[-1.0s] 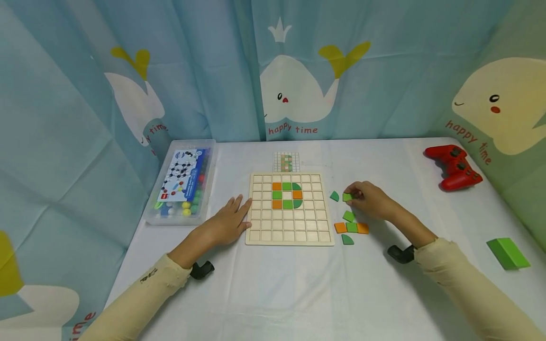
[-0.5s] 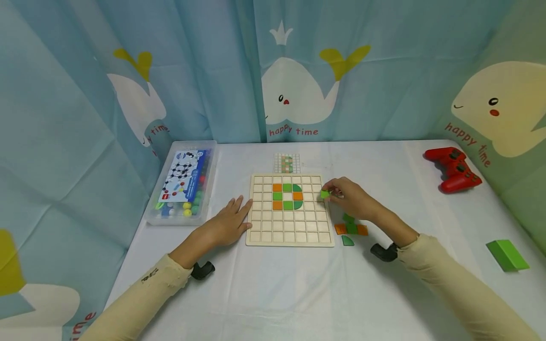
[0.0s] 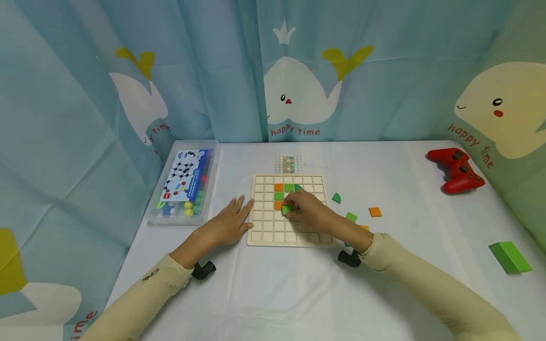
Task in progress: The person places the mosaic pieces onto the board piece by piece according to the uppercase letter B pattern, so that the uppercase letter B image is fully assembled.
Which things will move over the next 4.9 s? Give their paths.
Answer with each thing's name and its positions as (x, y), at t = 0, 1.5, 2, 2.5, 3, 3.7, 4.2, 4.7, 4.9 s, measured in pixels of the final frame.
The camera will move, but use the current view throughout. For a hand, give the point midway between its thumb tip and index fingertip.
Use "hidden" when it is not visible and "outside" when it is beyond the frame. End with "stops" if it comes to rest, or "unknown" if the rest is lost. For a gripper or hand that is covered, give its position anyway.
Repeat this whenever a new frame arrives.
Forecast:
orange square tile: (375, 212) (375, 212) (376, 211) (375, 211) (347, 204) (293, 214) stops
right hand: (296, 212) (374, 201) (383, 210) (384, 212) (358, 205) (304, 216) (301, 220) (328, 195) (339, 190)

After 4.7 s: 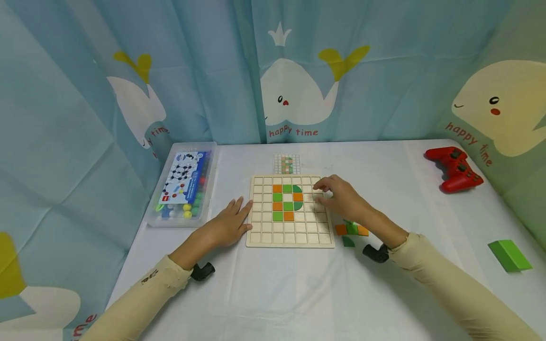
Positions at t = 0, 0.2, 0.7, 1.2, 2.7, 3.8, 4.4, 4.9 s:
dark green quarter-circle tile: (335, 198) (335, 198) (335, 198) (336, 196) (298, 216) stops
right hand: (326, 196) (337, 190) (345, 197) (345, 198) (309, 219) (362, 210) (371, 230) (369, 223)

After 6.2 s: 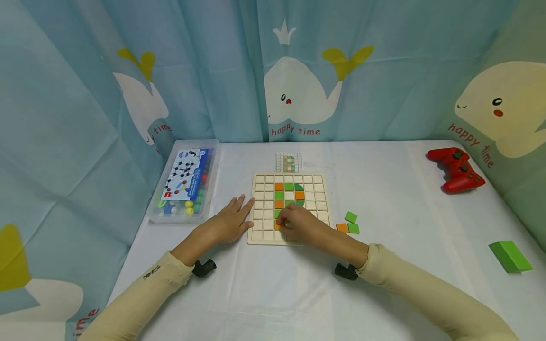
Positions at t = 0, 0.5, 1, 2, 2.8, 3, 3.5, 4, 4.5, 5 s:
light green square tile: (353, 228) (353, 228) (353, 228) (353, 227) (333, 217) (316, 218) (302, 224) stops
right hand: (292, 228) (296, 226) (348, 215) (361, 230) (345, 219) (328, 221) (313, 229) (318, 225) (359, 207) (361, 214)

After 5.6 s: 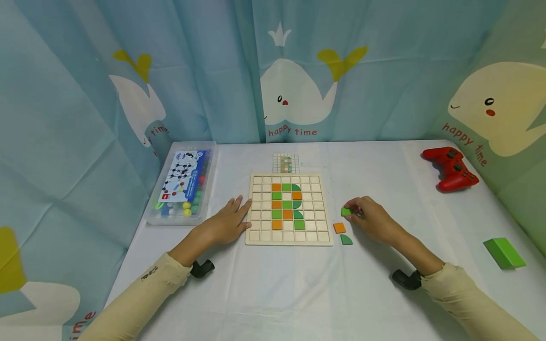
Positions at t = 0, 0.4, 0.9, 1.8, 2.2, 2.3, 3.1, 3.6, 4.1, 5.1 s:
light green square tile: (346, 211) (324, 208) (285, 230) (277, 235) stops
orange square tile: (340, 228) (340, 228) (340, 228) (340, 228) (339, 228) (339, 228) (339, 226) (339, 223) (331, 217) (288, 235)
right hand: (356, 212) (335, 210) (296, 231) (289, 240) (310, 225) (319, 220) (350, 226) (349, 225) (342, 220) (300, 240)

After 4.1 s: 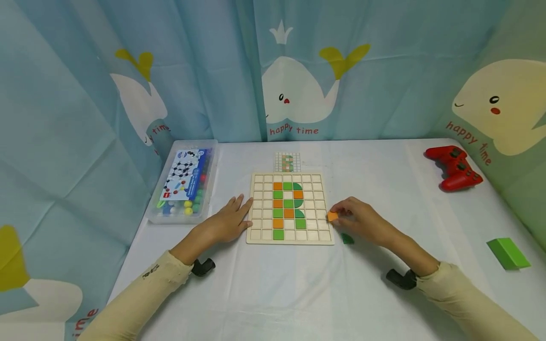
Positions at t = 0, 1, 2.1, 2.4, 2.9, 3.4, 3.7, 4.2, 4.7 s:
orange square tile: (333, 216) (289, 235) stops
dark green quarter-circle tile: (347, 239) (347, 239) (345, 238) (345, 231) (343, 231) (343, 231) (343, 230) (318, 228) hidden
right hand: (343, 219) (301, 239) (352, 236) (352, 235) (353, 235) (353, 234) (353, 233) (330, 232) unknown

